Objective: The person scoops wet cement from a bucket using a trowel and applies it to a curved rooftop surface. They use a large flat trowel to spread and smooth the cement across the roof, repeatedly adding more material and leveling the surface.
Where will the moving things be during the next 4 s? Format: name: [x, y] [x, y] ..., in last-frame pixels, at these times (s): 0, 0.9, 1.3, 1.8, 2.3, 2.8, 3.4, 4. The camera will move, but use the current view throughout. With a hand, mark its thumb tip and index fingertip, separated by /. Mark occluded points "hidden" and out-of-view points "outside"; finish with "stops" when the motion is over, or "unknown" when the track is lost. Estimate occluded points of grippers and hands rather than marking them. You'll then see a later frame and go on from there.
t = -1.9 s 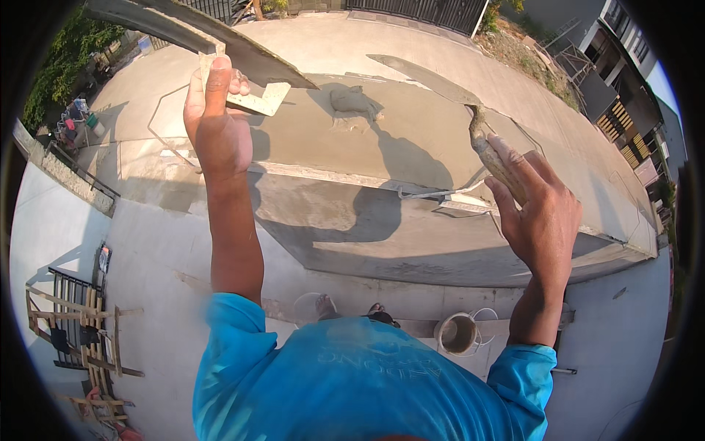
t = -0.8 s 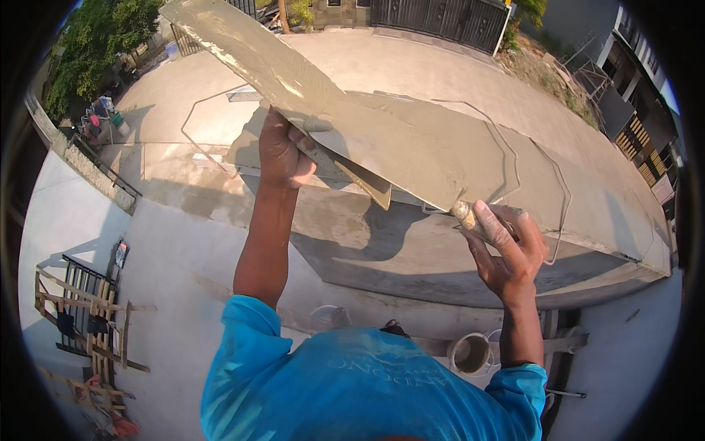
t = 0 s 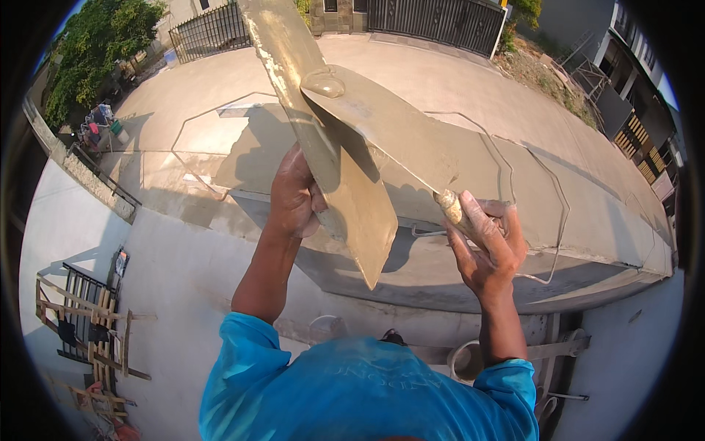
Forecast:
large rectangular plastering float: [325, 138] [310, 156] [288, 123] [306, 135] [311, 138] [357, 167] [287, 184] [298, 195]
pointed trowel with wooden handle: [397, 138] [439, 105] [386, 216] [469, 173] [444, 220] [452, 166] [486, 170] [478, 193]
left hand: [296, 142]/[326, 137] [280, 165]/[317, 155] [260, 128]/[291, 129] [275, 157]/[302, 136] [319, 161]/[320, 135] [385, 267]/[357, 204] [280, 260]/[264, 212] [225, 207]/[234, 174]
right hand: [451, 230]/[462, 194] [465, 208]/[487, 174] [451, 276]/[458, 247] [487, 250]/[511, 227] [485, 270]/[492, 263] [485, 242]/[499, 226] [528, 237]/[542, 214] [533, 244]/[541, 222]

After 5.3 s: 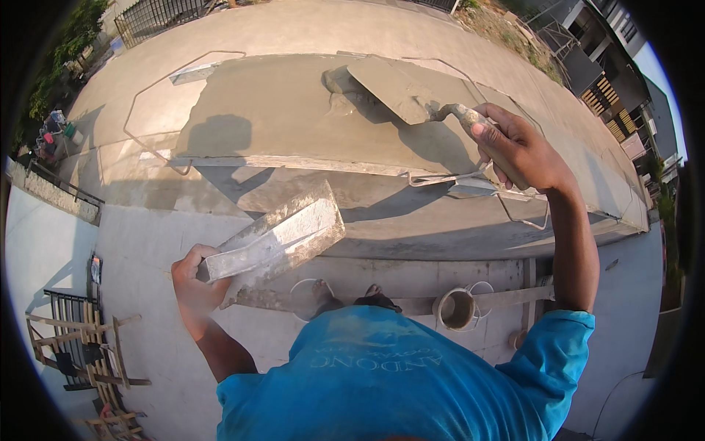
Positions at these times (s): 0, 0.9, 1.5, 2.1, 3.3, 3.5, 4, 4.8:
large rectangular plastering float: [275, 243] [334, 248] [338, 245] [338, 253] [601, 258] [610, 213] [428, 64] [394, 100]
pointed trowel with wooden handle: [413, 97] [562, 281] [440, 313] [432, 309] hidden hidden hidden hidden
left hand: [229, 269]/[218, 259] [300, 248]/[299, 239] [325, 247]/[320, 238] [335, 253]/[332, 247] [531, 311]/[546, 297] [446, 256]/[450, 245] [299, 194]/[269, 177] [311, 198]/[275, 173]
right hand: [474, 124]/[469, 129] [546, 332]/[533, 314] [434, 317]/[428, 319] [426, 310]/[422, 310] [577, 282]/[570, 275] [600, 267]/[586, 251] [417, 57]/[447, 51] [394, 75]/[403, 74]

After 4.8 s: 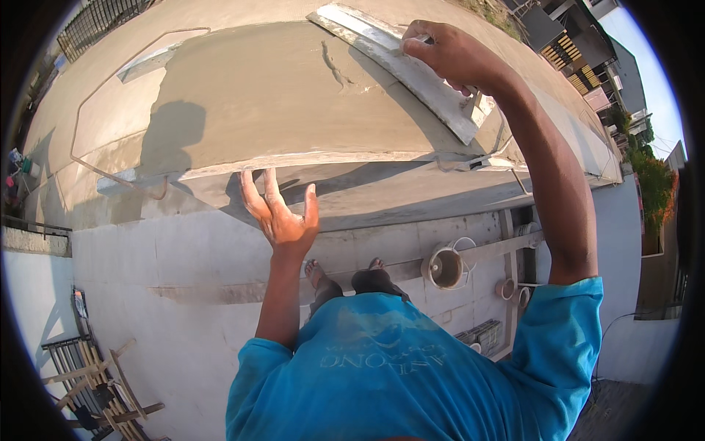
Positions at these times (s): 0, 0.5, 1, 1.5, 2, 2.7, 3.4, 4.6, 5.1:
large rectangular plastering float: [402, 72] [439, 75] [333, 105] [404, 73] [463, 91] [331, 90] [531, 103] [365, 128] [472, 107]
left hand: [311, 188]/[267, 166] [293, 206]/[264, 175] [282, 214]/[269, 186] [283, 218]/[274, 190] [282, 220]/[274, 195] [288, 223]/[279, 197] [277, 217]/[271, 195] [325, 232]/[321, 224] [286, 208]/[260, 197]
right hand: [406, 46]/[409, 43] [443, 52]/[452, 67] [327, 64]/[336, 81] [399, 55]/[405, 60] [474, 66]/[468, 79] [313, 44]/[331, 62] [544, 61]/[520, 63] [357, 85]/[368, 112] [486, 70]/[481, 85]

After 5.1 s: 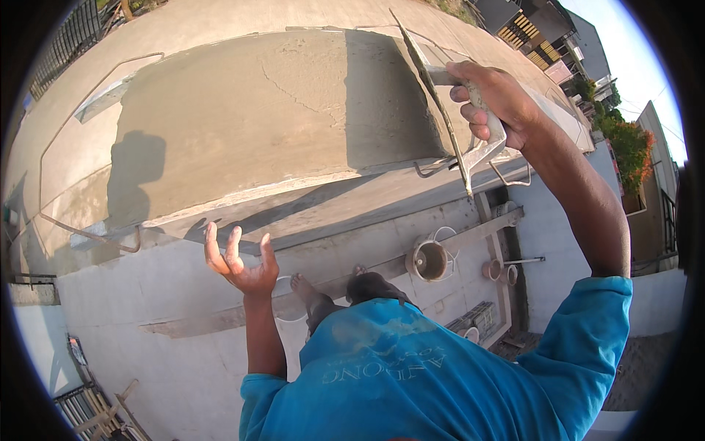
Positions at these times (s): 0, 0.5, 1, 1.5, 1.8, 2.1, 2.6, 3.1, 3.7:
large rectangular plastering float: [441, 105] [362, 112] [161, 171] [205, 133] [199, 161] [301, 105] [164, 159] [208, 150] [374, 119]
left hand: [263, 234]/[236, 228] [275, 215]/[237, 216] [277, 217]/[251, 205] [262, 196]/[237, 199] [255, 205]/[236, 202] [260, 205]/[235, 204] [265, 204]/[242, 202] [253, 204]/[231, 203] [220, 213]/[193, 213]
right hand: [453, 66]/[448, 81] [364, 58]/[370, 80] [152, 96]/[147, 113] [200, 68]/[203, 64] [183, 108]/[185, 101] [285, 67]/[280, 60] [127, 111]/[119, 115] [171, 103]/[164, 109] [354, 69]/[341, 75]

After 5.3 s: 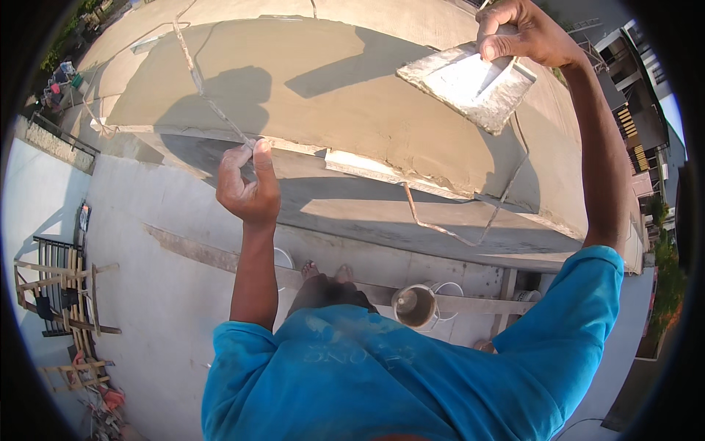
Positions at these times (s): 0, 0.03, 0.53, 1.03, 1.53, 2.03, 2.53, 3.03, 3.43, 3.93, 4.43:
large rectangular plastering float: [468, 83] [456, 91] [347, 110] [357, 123] [349, 122] [475, 130] [344, 117] [241, 107] [264, 113] [410, 133] [484, 139]
bent rebar clamp: [198, 83] [195, 79] [157, 108] [163, 108] stops
left hand: [258, 147]/[252, 150] [261, 146]/[255, 149] [252, 161]/[256, 170] [243, 147]/[217, 149] [233, 151]/[204, 153] [232, 154]/[209, 152] [238, 147]/[216, 147] [259, 144]/[223, 150] [249, 153]/[219, 155] [229, 157]/[203, 156] [213, 165]/[203, 149]
right hand: [495, 45]/[489, 39] [490, 53]/[483, 44] [349, 71]/[350, 67] [365, 68]/[359, 59] [328, 81]/[323, 78] [464, 101]/[460, 83] [337, 72]/[339, 65] [250, 56]/[241, 50] [256, 69]/[247, 61] [401, 79]/[391, 79] [477, 113]/[473, 103]

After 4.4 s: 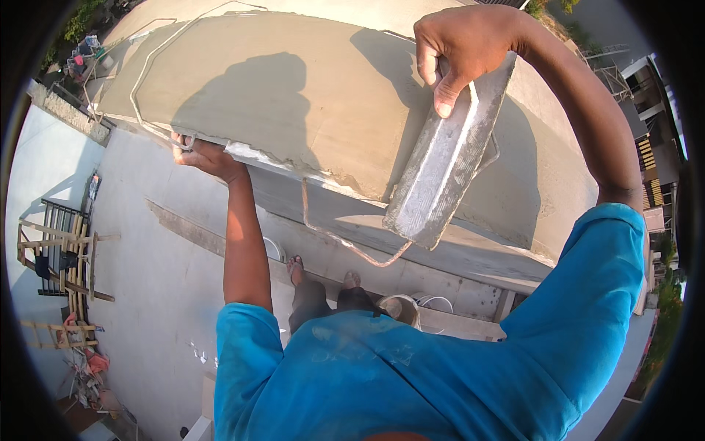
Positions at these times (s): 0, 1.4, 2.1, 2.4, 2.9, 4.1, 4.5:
large rectangular plastering float: [454, 149] [464, 157] [453, 153] [387, 131] [503, 208] [400, 163] [499, 216]
bent rebar clamp: [493, 154] [208, 58] [224, 56] [225, 54] [214, 56] stops
left hand: [186, 145]/[185, 129] [257, 193]/[269, 193] [289, 209]/[286, 202] [286, 209]/[285, 204] [267, 202]/[277, 197] [275, 203]/[280, 204] [261, 200]/[270, 199]
right hand: [445, 115]/[446, 104] [481, 116]/[480, 123] [452, 89]/[462, 100] [399, 86]/[412, 101] [515, 158]/[512, 166] [402, 102]/[409, 111] [508, 148]/[505, 157]

